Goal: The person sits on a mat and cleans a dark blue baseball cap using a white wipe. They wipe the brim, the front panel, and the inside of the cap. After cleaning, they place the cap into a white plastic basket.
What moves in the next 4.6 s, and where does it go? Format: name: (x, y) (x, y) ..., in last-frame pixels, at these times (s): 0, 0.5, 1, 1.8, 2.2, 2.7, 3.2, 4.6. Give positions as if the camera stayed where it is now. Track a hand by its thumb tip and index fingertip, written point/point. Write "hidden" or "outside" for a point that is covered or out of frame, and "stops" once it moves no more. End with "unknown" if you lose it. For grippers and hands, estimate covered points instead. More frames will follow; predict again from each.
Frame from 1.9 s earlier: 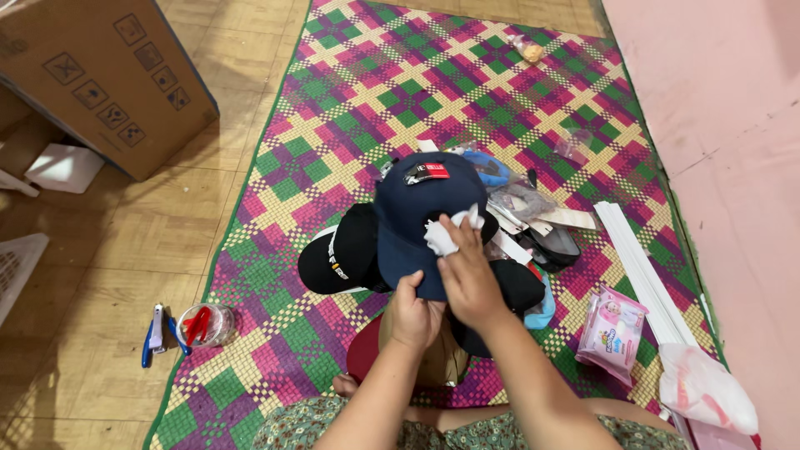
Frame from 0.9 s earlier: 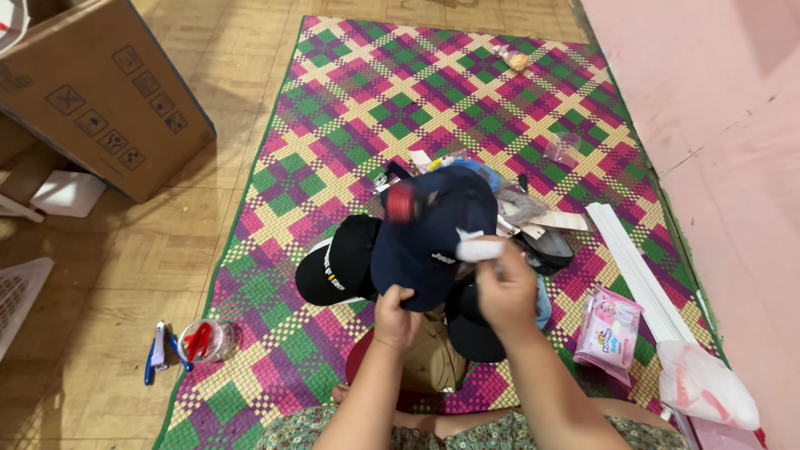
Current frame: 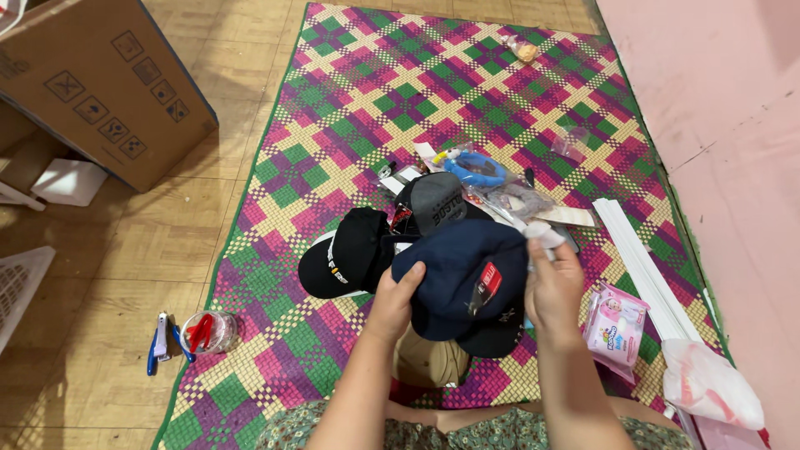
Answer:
dark blue baseball cap: (462, 278) (441, 260) (434, 263) (467, 309) (476, 297) (455, 252) (458, 239) (429, 244)
white wipe: (541, 235) (439, 276) (439, 296) (519, 255) (538, 253) (537, 258) (568, 245) (531, 277)
left hand: (419, 265)/(433, 253) (411, 257)/(438, 251) (411, 258)/(428, 258) (422, 276)/(404, 258) (419, 276)/(408, 267) (404, 255)/(409, 245) (401, 252)/(401, 233) (381, 248)/(382, 231)
right hand: (534, 240)/(537, 225) (456, 290)/(438, 279) (448, 308)/(428, 293) (503, 261)/(502, 255) (521, 258)/(524, 253) (519, 258)/(526, 240) (555, 249)/(569, 231) (529, 281)/(532, 268)

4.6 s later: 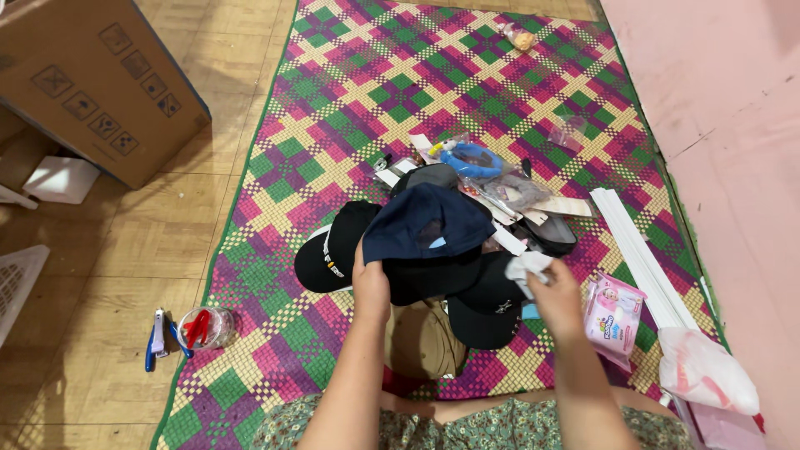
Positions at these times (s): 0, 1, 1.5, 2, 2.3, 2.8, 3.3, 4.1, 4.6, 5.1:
dark blue baseball cap: (425, 238) (423, 243) (434, 257) (434, 247) stops
white wipe: (529, 269) (494, 374) (494, 374) (494, 374) hidden hidden hidden hidden hidden hidden
white mesh basket lid: (15, 285) (15, 285) (15, 285) (15, 285) (15, 285) (15, 285) (15, 285) outside outside outside
small clear jar with red items: (206, 328) (206, 328) (206, 328) (206, 328) (206, 328) (206, 328) (206, 328) (206, 328) (206, 328) (163, 340)
left hand: (374, 243)/(376, 226) (385, 246)/(389, 232) (398, 263)/(386, 239) (352, 269)/(330, 244) (241, 326)/(212, 301) outside outside outside outside outside
right hand: (525, 274)/(529, 260) (457, 271)/(450, 220) (438, 277)/(435, 248) (394, 289)/(396, 255) (309, 325)/(306, 290) outside outside outside outside/(82, 441) (143, 375)/(150, 322)

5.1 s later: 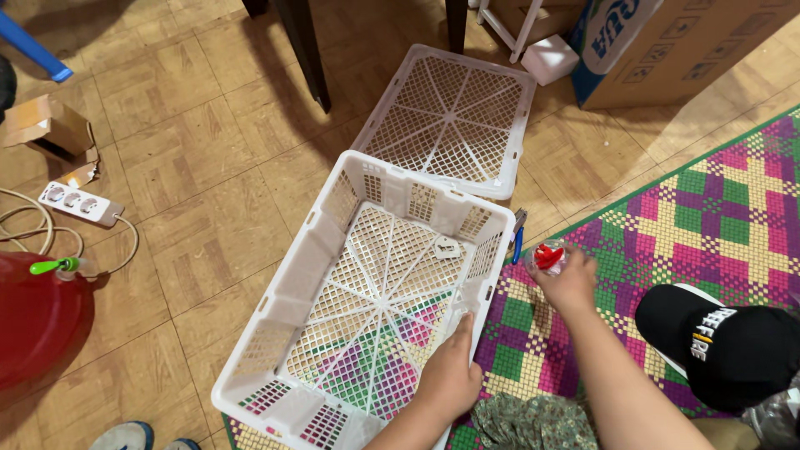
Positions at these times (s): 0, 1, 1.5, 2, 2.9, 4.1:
white plastic basket: (369, 306) (378, 282) (379, 291) (381, 288) (384, 291) (388, 287)
small clear jar with red items: (549, 259) (555, 244) (555, 244) (555, 244) (555, 244) (572, 260)
blue-handled pliers: (518, 238) (518, 238) (518, 238) (518, 238) (555, 240) (560, 275)
small lilac and metal stapler: hidden (520, 221) (551, 261) hidden hidden hidden
left hand: (470, 366)/(463, 312) (498, 280)/(488, 249) (502, 285)/(488, 254) (503, 286)/(489, 254) (506, 286)/(493, 255) (546, 259)/(541, 247)
right hand: (531, 272)/(570, 246) (510, 237)/(515, 232) (564, 271)/(558, 264) (553, 257)/(550, 250) (573, 227)/(575, 217) (602, 247)/(579, 251)

